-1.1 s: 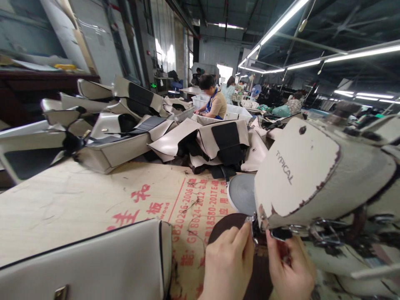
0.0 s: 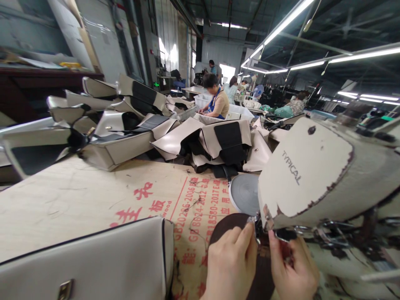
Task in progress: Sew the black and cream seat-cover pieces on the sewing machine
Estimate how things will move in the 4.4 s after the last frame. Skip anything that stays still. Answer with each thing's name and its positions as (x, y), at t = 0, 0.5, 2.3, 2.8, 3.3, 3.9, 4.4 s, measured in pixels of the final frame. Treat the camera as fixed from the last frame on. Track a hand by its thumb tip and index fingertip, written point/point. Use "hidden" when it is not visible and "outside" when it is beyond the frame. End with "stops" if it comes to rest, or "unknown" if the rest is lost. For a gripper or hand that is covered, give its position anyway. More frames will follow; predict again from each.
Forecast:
pink thread snips: (288, 258) (285, 257) hidden outside outside (340, 292) (325, 284)
thin black sewing thread: (258, 223) (259, 223) hidden hidden hidden hidden (284, 280)

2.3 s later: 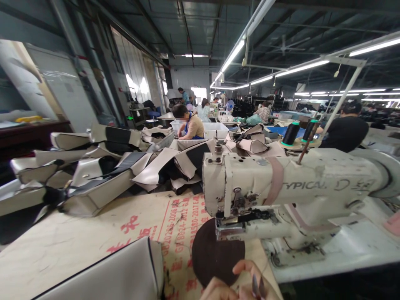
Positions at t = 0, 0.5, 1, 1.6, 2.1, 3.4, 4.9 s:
pink thread snips: hidden (270, 262) (262, 248) (251, 245) (242, 243) (232, 231) (258, 231)
thin black sewing thread: hidden hidden hidden hidden (222, 248) (216, 237) (222, 246)

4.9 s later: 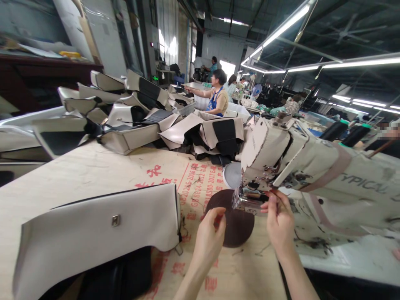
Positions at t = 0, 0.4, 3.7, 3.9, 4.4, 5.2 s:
cream and black leather piece with metal clasp: (103, 242) (103, 242) (103, 242) (103, 242) (90, 261) outside
pink thread snips: (277, 206) (249, 214) (278, 230) stops
thin black sewing thread: (241, 207) (232, 218) (226, 188) (226, 193) hidden hidden
left hand: (224, 217)/(226, 212) (225, 225)/(226, 220) (211, 189)/(209, 194) (214, 188)/(213, 194) (134, 263)/(155, 232) outside
right hand: (272, 201)/(264, 199) (248, 215)/(248, 212) (247, 188)/(243, 185) (242, 200)/(243, 193) unknown

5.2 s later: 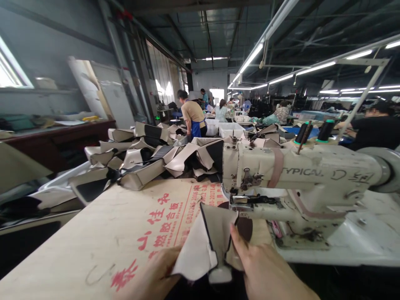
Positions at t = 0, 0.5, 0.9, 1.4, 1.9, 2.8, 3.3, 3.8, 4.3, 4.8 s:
cream and black leather piece with metal clasp: (209, 254) (217, 237) (209, 222) (232, 217) (240, 199) (229, 199) (224, 202) (223, 199) (214, 200) (231, 169)
left hand: (190, 269)/(194, 273) (216, 239)/(221, 228) (213, 217)/(215, 229) (219, 241)/(226, 232) (225, 229)/(232, 231) (228, 216)/(220, 226) (220, 227)/(227, 219) (223, 221)/(227, 223) (218, 198)/(215, 209) unknown
right hand: (255, 269)/(232, 225) (239, 237)/(231, 229) (235, 239)/(229, 236) (242, 237)/(235, 233) (238, 228)/(234, 227) (236, 228)/(231, 224) (237, 225)/(232, 225) (238, 225)/(234, 225) (230, 219)/(226, 221) (230, 202)/(225, 204)

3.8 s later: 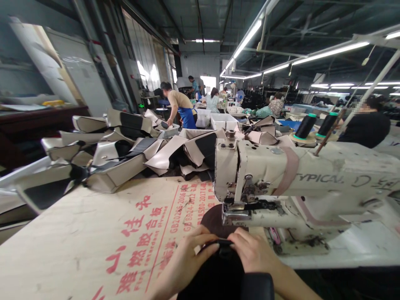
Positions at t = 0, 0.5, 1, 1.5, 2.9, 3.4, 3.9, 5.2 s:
cream and black leather piece with metal clasp: (222, 273) (204, 263) (204, 235) (191, 238) (177, 247) (173, 252) stops
left hand: (215, 247)/(220, 246) (209, 213)/(205, 226) unknown
right hand: (234, 246)/(229, 247) (225, 240)/(219, 242) (225, 218)/(218, 219) (226, 215)/(221, 223) (225, 216)/(223, 225) unknown

